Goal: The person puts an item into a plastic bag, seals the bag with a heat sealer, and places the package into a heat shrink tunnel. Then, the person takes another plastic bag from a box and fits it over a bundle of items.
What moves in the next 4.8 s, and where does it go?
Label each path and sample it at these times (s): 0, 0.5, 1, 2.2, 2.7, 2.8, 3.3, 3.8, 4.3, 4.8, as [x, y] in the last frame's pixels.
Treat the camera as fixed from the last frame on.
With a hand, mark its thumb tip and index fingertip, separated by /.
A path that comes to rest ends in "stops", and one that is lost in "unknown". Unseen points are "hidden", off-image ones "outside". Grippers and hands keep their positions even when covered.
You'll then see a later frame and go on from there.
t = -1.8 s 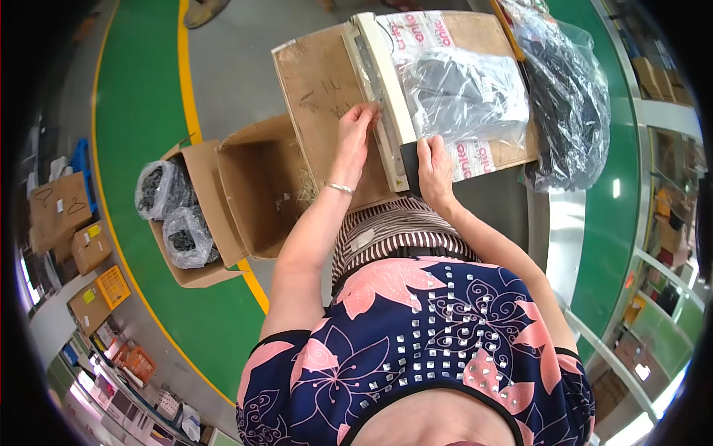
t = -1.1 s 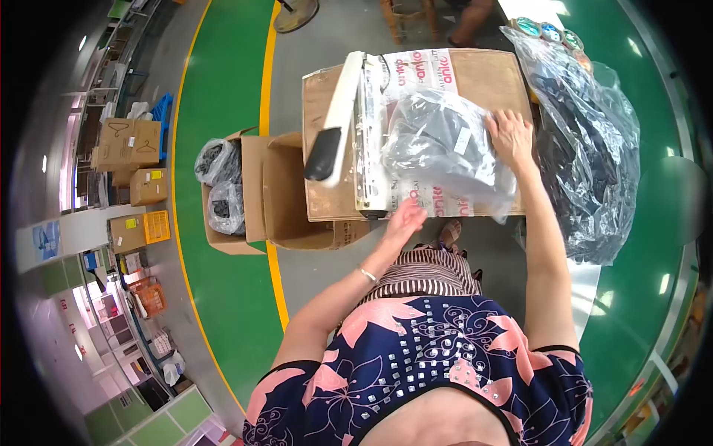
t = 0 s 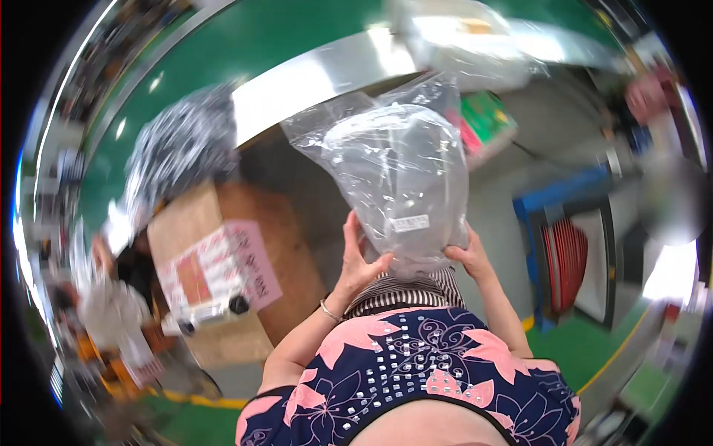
gray item wrapped in clear plastic: [399, 178] [547, 245] [582, 251] [586, 242] stops
left hand: [393, 256]/[355, 209] [545, 242]/[530, 227] [581, 248]/[577, 239] [462, 87]/[464, 84] [475, 57]/[484, 43] [475, 54]/[481, 42] outside unknown
right hand: [442, 248]/[445, 211] [548, 270]/[537, 269] [576, 268]/[573, 272] [497, 144]/[492, 149] [506, 72]/[500, 74] [505, 79]/[497, 81] [499, 57]/[484, 62] [488, 59]/[477, 65] [489, 62]/[478, 70] [490, 64]/[480, 71]

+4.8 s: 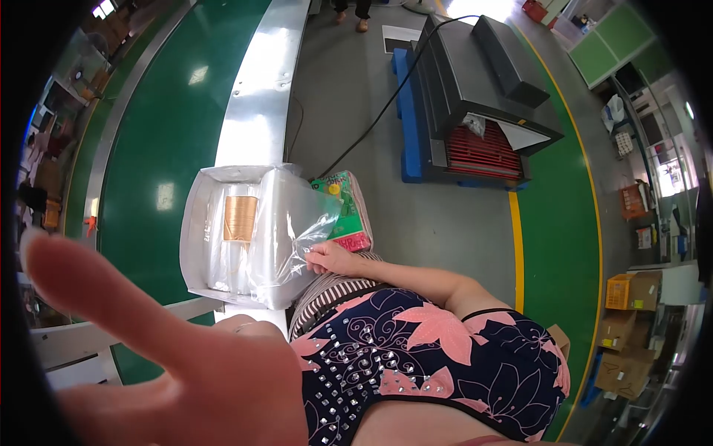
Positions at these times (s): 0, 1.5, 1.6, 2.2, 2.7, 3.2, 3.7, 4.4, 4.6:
empty clear plastic bag: [299, 229] [311, 225] [310, 235] [314, 232] [315, 215] [298, 230] [325, 225] [336, 245] [284, 318]
right hand: [306, 255]/[312, 269] [314, 258]/[317, 270] [314, 255]/[315, 268] [316, 249]/[316, 269] [328, 234]/[326, 256] [330, 233]/[333, 260] [420, 169]/[403, 189] [301, 238]/[307, 253] [266, 309]/[275, 316]

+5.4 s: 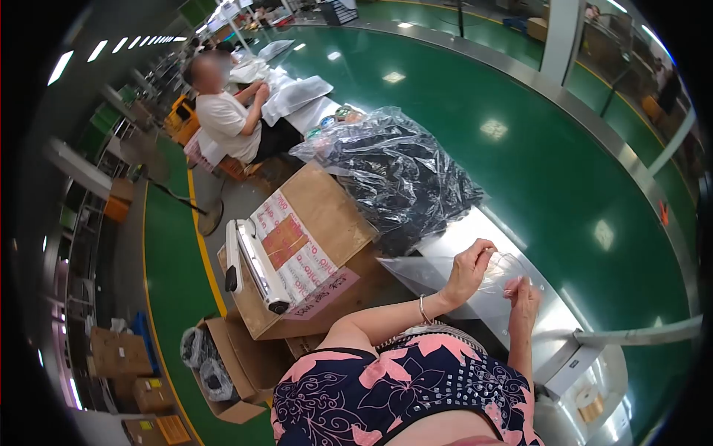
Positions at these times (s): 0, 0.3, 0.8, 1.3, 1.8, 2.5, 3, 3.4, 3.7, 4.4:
empty clear plastic bag: [457, 279] [431, 285] [442, 274] [425, 233] [409, 210] [380, 186] [348, 197] [352, 194] [353, 197] [366, 219]
left hand: [488, 249]/[492, 248] [477, 250]/[476, 252] [515, 286]/[514, 285] [492, 271]/[490, 260] [424, 245]/[426, 240] [381, 163]/[380, 160] [389, 172]/[387, 168] [390, 173]/[389, 167] [390, 173]/[389, 171] [394, 192]/[392, 190]
right hand: [526, 275]/[509, 295] [496, 282]/[488, 296] [511, 267]/[517, 253] [533, 235]/[530, 236] [503, 237]/[496, 232] [437, 153]/[435, 154] [393, 174]/[396, 175] [394, 174]/[396, 174] [399, 171]/[400, 170] [409, 193]/[407, 183]

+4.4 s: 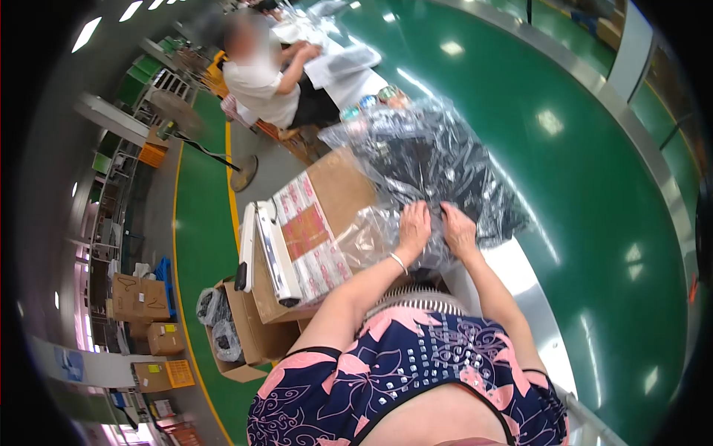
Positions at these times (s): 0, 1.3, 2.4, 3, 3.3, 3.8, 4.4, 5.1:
empty clear plastic bag: [390, 236] [393, 230] [392, 230] [393, 231] [395, 232] [398, 233] [398, 231] [406, 232]

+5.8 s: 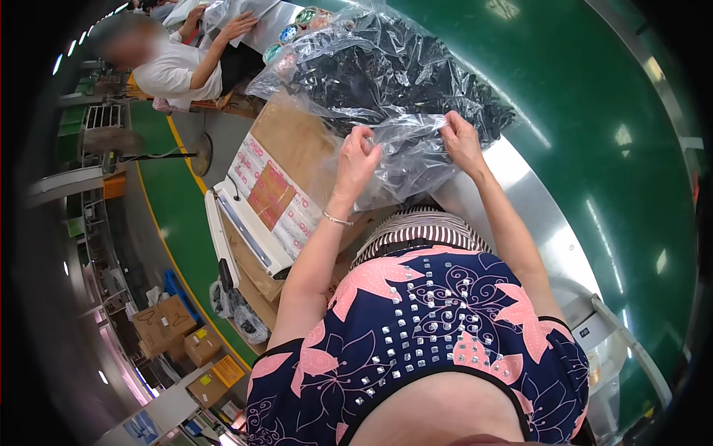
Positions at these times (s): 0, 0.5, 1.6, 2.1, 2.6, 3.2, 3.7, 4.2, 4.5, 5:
empty clear plastic bag: [396, 159] [398, 170] [384, 100] [412, 104] [408, 115] [408, 124] stops
left hand: [379, 147]/[370, 140] [358, 151]/[359, 146] [392, 120]/[401, 108] [410, 147]/[413, 149] [402, 135]/[404, 119] [395, 138]/[397, 127] stops
right hand: [441, 125]/[442, 128] [443, 135]/[444, 151] [475, 126]/[469, 125] [425, 139]/[402, 119] [415, 141]/[409, 129] [425, 142]/[418, 130] [425, 142]/[421, 131] unknown

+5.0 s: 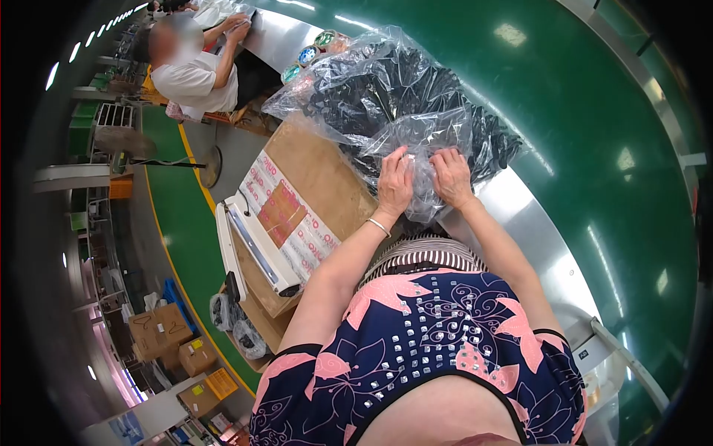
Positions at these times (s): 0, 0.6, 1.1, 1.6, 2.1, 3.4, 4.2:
left hand: [409, 168]/[409, 155] [393, 158]/[392, 151] [393, 160]/[392, 159] stops

